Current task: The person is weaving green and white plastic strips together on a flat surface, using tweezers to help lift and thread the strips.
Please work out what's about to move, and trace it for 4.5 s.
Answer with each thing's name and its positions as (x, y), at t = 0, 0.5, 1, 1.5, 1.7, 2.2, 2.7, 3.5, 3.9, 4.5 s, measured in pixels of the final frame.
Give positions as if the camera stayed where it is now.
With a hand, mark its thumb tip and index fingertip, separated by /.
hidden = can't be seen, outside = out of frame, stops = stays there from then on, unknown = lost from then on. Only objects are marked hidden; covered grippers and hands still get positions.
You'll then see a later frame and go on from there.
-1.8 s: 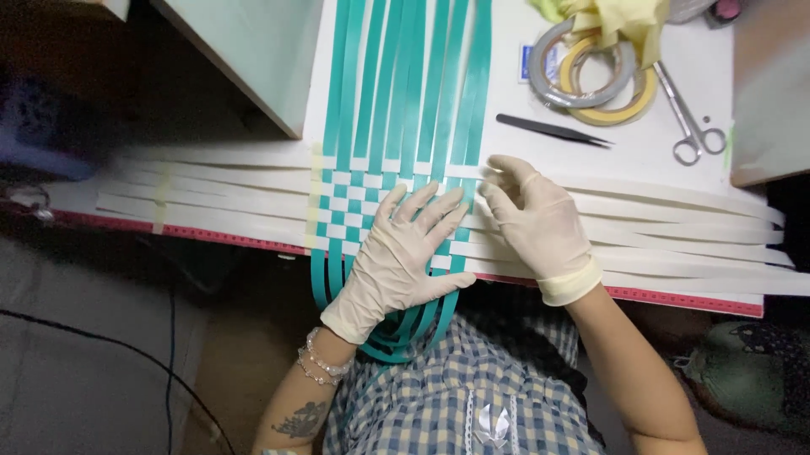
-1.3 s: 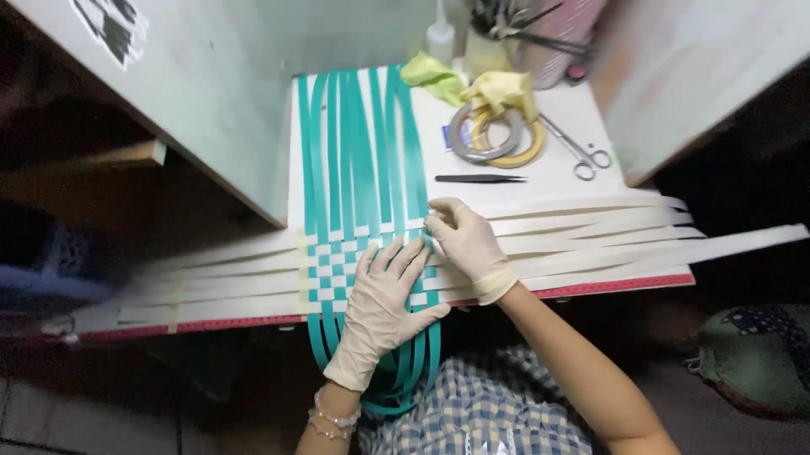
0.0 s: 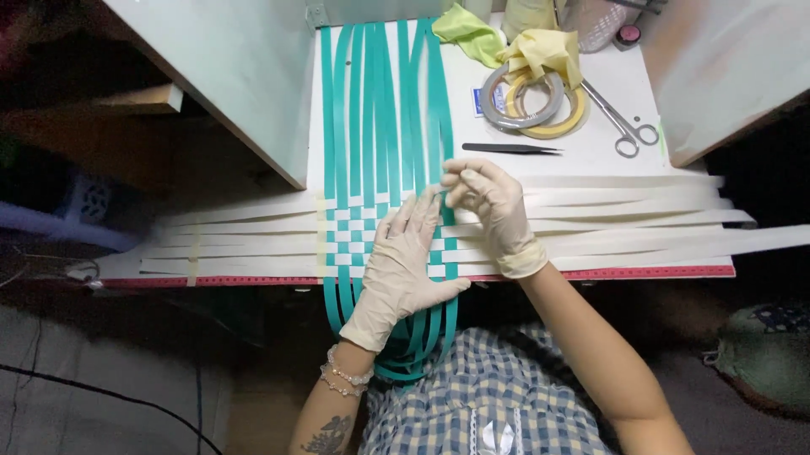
green plastic strip: (448, 183) (475, 210) (570, 206) (628, 271) (605, 269) (577, 242) (559, 235) (546, 229) (534, 222) (529, 224)
white plastic strip: (437, 188) (444, 191) (458, 190) (465, 183) stops
white plastic strip: (461, 212) (461, 212) (461, 212) (461, 212) (461, 212) (461, 212) (461, 212) (513, 196) (505, 196) (517, 195)
left hand: (472, 291)/(440, 196) (475, 289)/(442, 200) (473, 284)/(443, 201) (472, 281)/(441, 200) (473, 281)/(445, 200) (476, 284)/(449, 199) (491, 220)/(488, 197) (504, 204)/(513, 196) (486, 193)/(506, 174) (509, 197)/(515, 189)
right hand: (465, 170)/(448, 161) (519, 203)/(486, 199) (660, 186)/(705, 146) outside outside/(790, 376) (643, 221)/(647, 204) (594, 238)/(590, 222) (563, 204)/(571, 180) (544, 194)/(548, 162) (541, 200)/(539, 165)

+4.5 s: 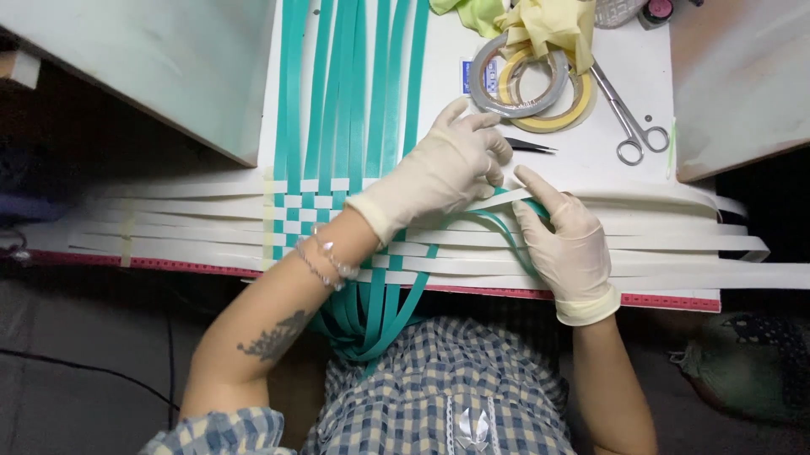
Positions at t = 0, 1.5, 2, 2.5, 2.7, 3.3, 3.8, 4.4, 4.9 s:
green plastic strip: (504, 227) (452, 177) (423, 181) (414, 186) stops
white plastic strip: (490, 201) (428, 207) (428, 207) (428, 207) (428, 207) (429, 209) (423, 204) (436, 211) (430, 211)
left hand: (486, 194)/(493, 185) (461, 297)/(494, 170) (416, 287)/(442, 152) (417, 278)/(394, 157) (417, 328)/(388, 223) (439, 321)/(415, 243) (432, 312)/(410, 242) (426, 313)/(409, 246) (424, 308)/(405, 244)
right hand: (518, 206)/(521, 167) (476, 250)/(508, 182) (464, 256)/(483, 179) (461, 254)/(483, 183) (460, 251)/(487, 185) (468, 253)/(476, 228) (491, 222)/(497, 196) (511, 216)/(513, 205) (503, 215)/(515, 200)

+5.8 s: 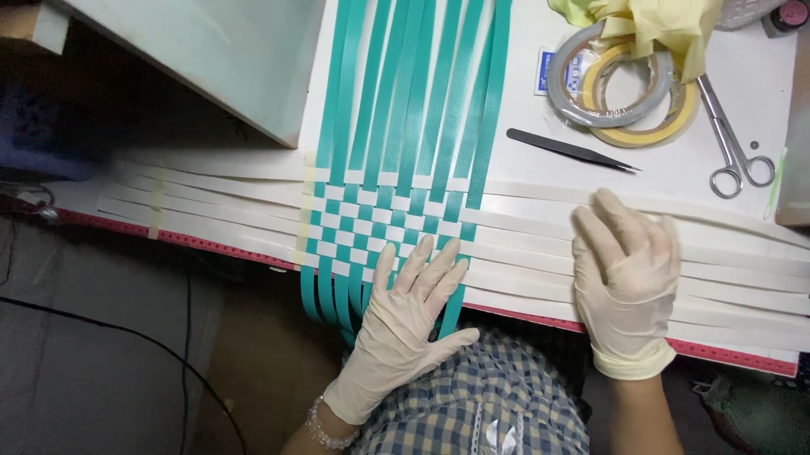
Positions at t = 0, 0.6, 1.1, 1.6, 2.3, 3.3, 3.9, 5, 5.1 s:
left hand: (482, 335)/(467, 258) (484, 334)/(469, 257) (485, 328)/(471, 255) (389, 273)/(355, 188) (376, 256)/(330, 176) (438, 297)/(453, 195) (431, 296)/(430, 201) (449, 325)/(473, 183) (450, 322)/(471, 184)
right hand: (579, 234)/(578, 213) (472, 245)/(493, 184) (478, 247)/(490, 213) (439, 310)/(480, 199) (443, 309)/(478, 206) (442, 280)/(472, 199) (451, 296)/(488, 202) (477, 300)/(522, 213) (478, 301)/(522, 214)

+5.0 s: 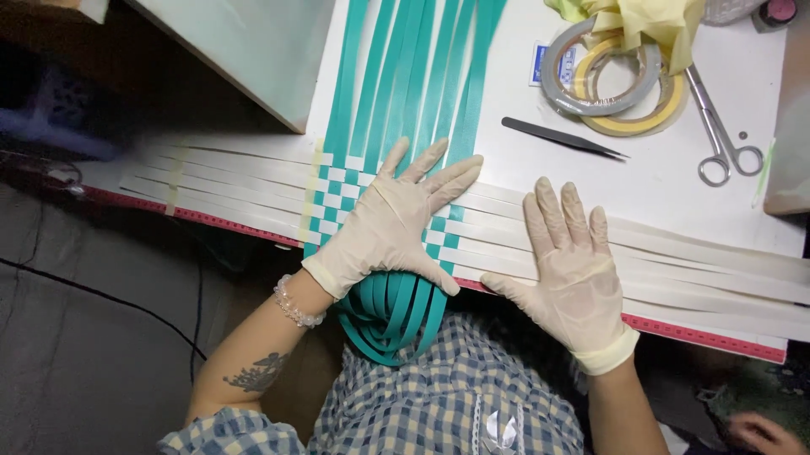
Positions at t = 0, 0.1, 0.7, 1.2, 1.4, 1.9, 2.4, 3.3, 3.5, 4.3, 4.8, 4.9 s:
left hand: (455, 303)/(482, 167) (456, 299)/(480, 168) (478, 151)/(486, 81) (477, 138)/(488, 78) (479, 140)/(487, 76) (480, 149)/(476, 80) (509, 57)/(512, 9) outside outside (553, 42)/outside (550, 70)/(536, 9) (554, 68)/(538, 6)
right hand: (484, 281)/(529, 197) (485, 283)/(528, 198) (482, 283)/(529, 202) (480, 279)/(528, 197) (481, 280)/(528, 198) (480, 283)/(527, 203) (478, 285)/(525, 202) (480, 282)/(529, 197) (480, 286)/(529, 201) (506, 295)/(547, 201) (511, 288)/(554, 196) (509, 284)/(552, 193)

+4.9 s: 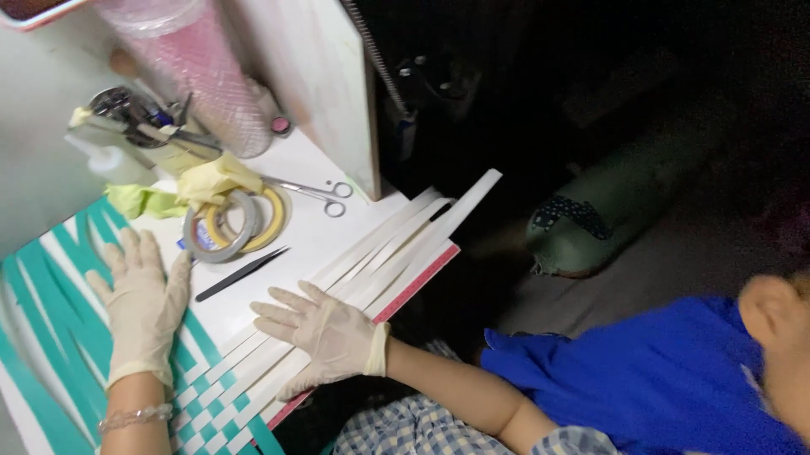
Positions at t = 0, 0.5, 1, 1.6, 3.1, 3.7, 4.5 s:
green plastic strip: outside outside outside outside (95, 424) (102, 430) (10, 446)
left hand: (186, 253)/(143, 231) (181, 251)/(109, 249) (120, 251)/(49, 235) outside outside/(8, 293) (30, 281)/outside (79, 287)/(3, 263)
right hand: (284, 400)/(255, 317) (280, 405)/(249, 320) (278, 411)/(240, 334) (278, 406)/(236, 333) (286, 400)/(246, 331) (273, 411)/(236, 338) (274, 411)/(237, 338)

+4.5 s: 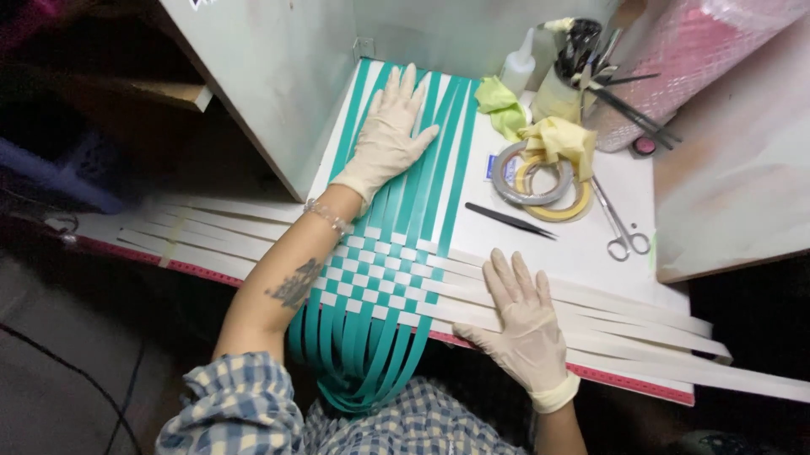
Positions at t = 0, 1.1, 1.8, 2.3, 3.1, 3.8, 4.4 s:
left hand: (434, 128)/(424, 77) (394, 121)/(405, 105) (429, 121)/(419, 84) (429, 113)/(421, 80) (458, 142)/(451, 101) (440, 371)/(463, 260) (435, 357)/(457, 249)

